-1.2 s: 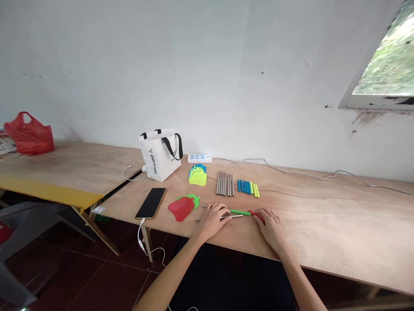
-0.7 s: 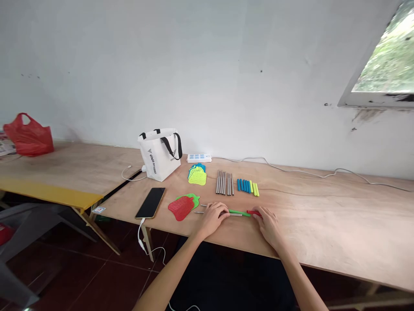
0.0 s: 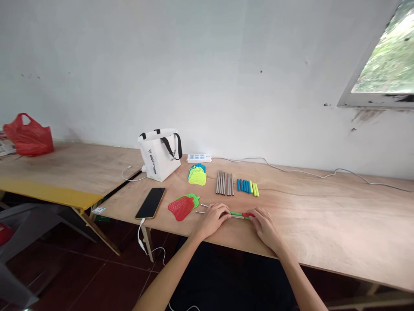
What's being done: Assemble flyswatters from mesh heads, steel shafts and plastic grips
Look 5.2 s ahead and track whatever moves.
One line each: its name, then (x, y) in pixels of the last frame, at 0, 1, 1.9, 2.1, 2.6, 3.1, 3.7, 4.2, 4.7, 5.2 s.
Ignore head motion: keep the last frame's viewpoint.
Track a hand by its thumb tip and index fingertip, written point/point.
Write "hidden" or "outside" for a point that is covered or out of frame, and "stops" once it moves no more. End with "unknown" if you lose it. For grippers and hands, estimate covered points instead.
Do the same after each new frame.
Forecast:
red plastic grip: (248, 215) (245, 218) (239, 218) (239, 219) (238, 219) (243, 218) (247, 216) stops
left hand: (231, 215)/(231, 217) (232, 217)/(232, 217) (231, 218)/(232, 218) (233, 220)/(232, 219) (233, 219)/(232, 219) (225, 217)/(232, 216) (220, 212)/(226, 211) (218, 212)/(226, 212) (221, 214)/(228, 213) (221, 214)/(228, 212)
right hand: (252, 216)/(245, 215) (247, 218)/(241, 219) (244, 219)/(236, 218) (243, 219)/(235, 218) (242, 220)/(234, 218) (245, 220)/(241, 214) (248, 217)/(245, 216) (250, 216)/(246, 215) stops

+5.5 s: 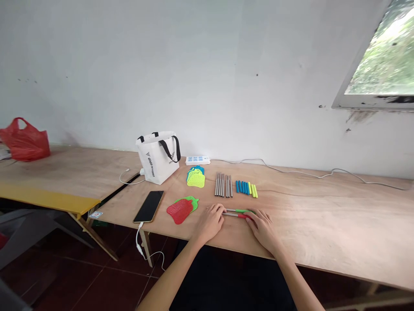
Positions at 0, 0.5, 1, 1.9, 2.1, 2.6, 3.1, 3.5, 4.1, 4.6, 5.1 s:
red mesh swatter head: (179, 211) (179, 211) (179, 211) (179, 211) (179, 211) (183, 211) (201, 198) (214, 198) (218, 202) stops
red plastic grip: (246, 218) (246, 218) (246, 218) (246, 218) (246, 217) (259, 232) (270, 228) (286, 241) (286, 245) (286, 249) (282, 250)
steel shaft: (226, 214) (226, 214) (226, 214) (226, 214) (222, 217) (220, 223) (234, 213) (251, 206) (249, 213) (246, 215) (243, 217)
left hand: (220, 216)/(227, 214) (220, 216)/(227, 214) (220, 217)/(227, 215) (217, 208)/(223, 205) (197, 199)/(199, 196) (184, 220)/(177, 201) (201, 198)/(198, 188) (211, 190)/(214, 190) (214, 191)/(217, 193) stops
right hand: (248, 218)/(243, 214) (248, 219)/(243, 215) (248, 218)/(243, 214) (248, 218)/(243, 215) (247, 219)/(243, 217) (231, 230)/(224, 223) (244, 219)/(236, 217) (255, 214)/(247, 204) (252, 221)/(243, 206) (250, 223)/(240, 208) (249, 225)/(237, 212)

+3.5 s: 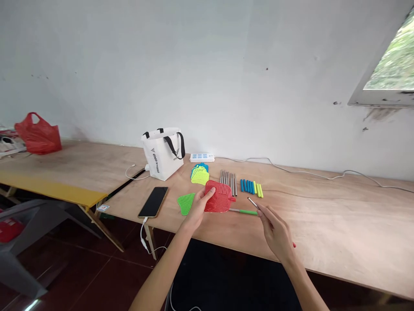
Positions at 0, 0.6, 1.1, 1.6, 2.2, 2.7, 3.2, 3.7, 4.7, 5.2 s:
red mesh swatter head: (219, 197) (223, 201) (222, 202) (221, 203) (220, 202) (229, 209) (224, 205) (200, 214) stops
green mesh swatter head: (186, 204) (186, 204) (186, 204) (186, 204) (186, 204) (186, 204) (186, 204) (191, 201) (191, 198) (185, 185)
red plastic grip: (294, 244) (294, 249) (295, 254) (291, 254) (317, 254) (327, 245) (312, 250) (250, 223) stops
steel shaft: (257, 206) (256, 214) (253, 216) (250, 218) (260, 221) (273, 226) (266, 227) (231, 218) (236, 220) (236, 220)
left hand: (216, 188)/(218, 188) (219, 190)/(221, 192) (219, 191)/(221, 192) (217, 191)/(218, 192) (217, 192)/(216, 198) (226, 199)/(224, 206) (224, 196)/(223, 201) (195, 197)/(191, 194) (193, 197)/(186, 197) (185, 179)/(182, 180)
right hand: (260, 214)/(252, 204) (257, 221)/(249, 206) (256, 224)/(246, 208) (254, 226)/(243, 212) (262, 225)/(248, 215) (268, 225)/(258, 223) (254, 223)/(243, 216) (245, 219)/(241, 220) (246, 217)/(243, 217) (248, 215)/(246, 217)

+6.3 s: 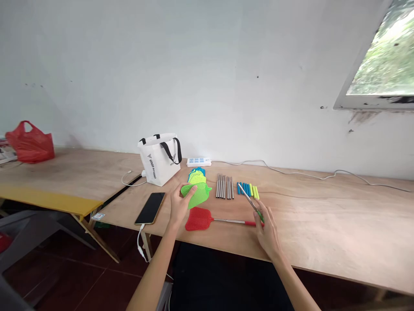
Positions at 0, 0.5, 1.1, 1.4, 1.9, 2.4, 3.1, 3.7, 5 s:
green mesh swatter head: (197, 194) (204, 198) (213, 208) (215, 209) (215, 212) (217, 211) (222, 214) (216, 211) (201, 209)
steel shaft with green grip: (255, 208) (252, 209) (259, 225) (258, 225) (258, 227) (259, 227) (264, 230) (257, 228) (237, 214)
left hand: (196, 187)/(193, 188) (203, 190)/(199, 191) (215, 195)/(211, 198) (217, 197)/(214, 199) (218, 199)/(215, 203) (221, 201)/(218, 205) (227, 206)/(222, 204) (220, 201)/(217, 201) (196, 205)/(198, 195)
right hand: (257, 214)/(255, 200) (254, 216)/(248, 207) (248, 221)/(241, 213) (247, 220)/(240, 216) (244, 223)/(238, 221) (244, 223)/(238, 220) (246, 223)/(239, 224) (241, 223)/(236, 220) (259, 217)/(253, 210)

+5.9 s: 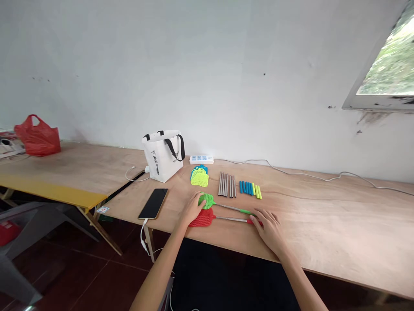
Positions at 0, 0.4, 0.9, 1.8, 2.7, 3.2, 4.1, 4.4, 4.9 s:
left hand: (204, 200)/(205, 195) (208, 205)/(207, 194) (210, 203)/(208, 197) (193, 199)/(198, 194) stops
right hand: (253, 217)/(250, 213) (248, 221)/(245, 213) (250, 219)/(248, 210) (272, 216)/(265, 210) stops

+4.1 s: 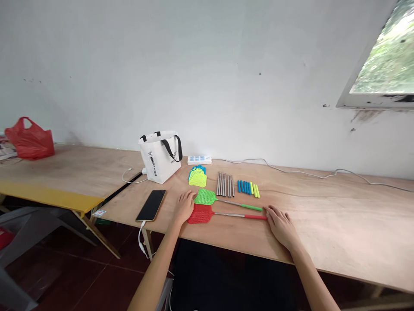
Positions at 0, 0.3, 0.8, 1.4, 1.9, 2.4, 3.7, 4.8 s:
green mesh swatter head: (205, 198) (205, 198) (205, 198) (205, 198) (205, 198) (206, 196) (198, 177) (206, 177)
steel shaft with green grip: (241, 206) (241, 206) (241, 206) (241, 206) (241, 206) (242, 205) (239, 203) (230, 220)
left hand: (191, 200)/(196, 195) (192, 200)/(197, 195) (191, 200)/(196, 195) (191, 200)/(197, 195) (191, 199)/(197, 195) (199, 196)/(200, 196) (198, 183)/(188, 170) (226, 198)/(234, 212)
right hand: (269, 214)/(263, 209) (269, 215)/(263, 209) (269, 214)/(263, 209) (269, 215)/(263, 209) (272, 216)/(261, 210) (269, 219)/(260, 208) (251, 212)/(248, 211) (228, 223)/(224, 230)

